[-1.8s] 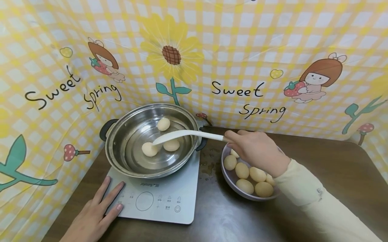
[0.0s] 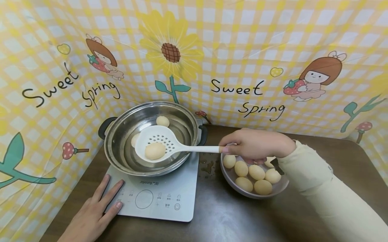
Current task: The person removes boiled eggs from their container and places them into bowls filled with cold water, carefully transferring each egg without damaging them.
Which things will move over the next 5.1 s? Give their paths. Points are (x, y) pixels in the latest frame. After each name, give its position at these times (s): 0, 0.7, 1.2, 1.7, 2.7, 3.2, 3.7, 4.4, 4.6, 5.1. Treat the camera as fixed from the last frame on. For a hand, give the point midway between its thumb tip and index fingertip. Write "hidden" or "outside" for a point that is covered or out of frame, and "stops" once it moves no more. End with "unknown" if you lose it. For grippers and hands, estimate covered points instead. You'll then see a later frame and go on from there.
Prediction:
white slotted spoon: (177, 147) (208, 141) (244, 141) (265, 149) (279, 135) (271, 141) (235, 130) (195, 123) (193, 123) (185, 133)
beige boiled egg: (155, 151) (186, 143) (223, 139) (244, 146) stops
beige boiled egg: (162, 122) (162, 122) (162, 122) (162, 122) (162, 122) (162, 122) (162, 122) (162, 122) (162, 122) (179, 149)
right hand: (216, 154) (250, 152) (286, 156) (303, 166) (313, 164) (307, 168) (270, 157) (231, 138) (229, 139) (221, 146)

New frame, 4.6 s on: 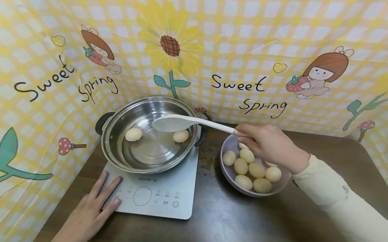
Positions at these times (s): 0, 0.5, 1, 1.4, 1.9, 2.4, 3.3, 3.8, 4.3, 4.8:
white slotted spoon: (193, 120) (184, 130) (182, 136) (180, 145) (178, 148) (178, 148) (222, 145) (267, 152) (297, 148) (289, 143)
beige boiled egg: (181, 136) (178, 147) (175, 154) (158, 161) (150, 159) (149, 156) (195, 143) (247, 142) (259, 161) (259, 161)
right hand: (230, 137) (221, 144) (221, 148) (221, 151) (219, 153) (218, 152) (271, 157) (314, 170) (339, 176) (338, 169)

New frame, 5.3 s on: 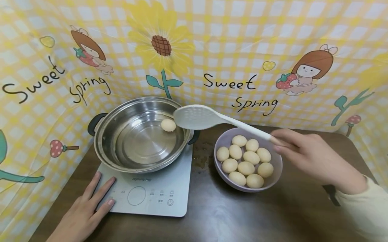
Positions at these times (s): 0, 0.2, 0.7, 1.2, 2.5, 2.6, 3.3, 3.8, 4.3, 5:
white slotted spoon: (219, 118) (194, 117) (181, 115) (179, 129) (164, 146) (164, 147) (168, 144) (191, 141) (232, 140) (266, 146)
beige boiled egg: (169, 125) (169, 125) (169, 125) (169, 144) (136, 160) (135, 159) (141, 149) (167, 143) (216, 140) (257, 142)
right hand: (264, 145) (238, 135) (217, 129) (220, 136) (204, 149) (204, 149) (208, 149) (234, 149) (275, 154) (303, 163)

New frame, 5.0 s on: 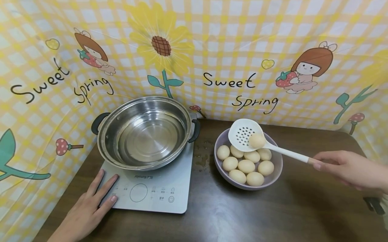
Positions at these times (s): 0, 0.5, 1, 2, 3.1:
white slotted spoon: (266, 144) (278, 129) (261, 149) (275, 146) (301, 161)
right hand: (303, 161) (311, 157) (302, 169) (318, 180) (304, 197)

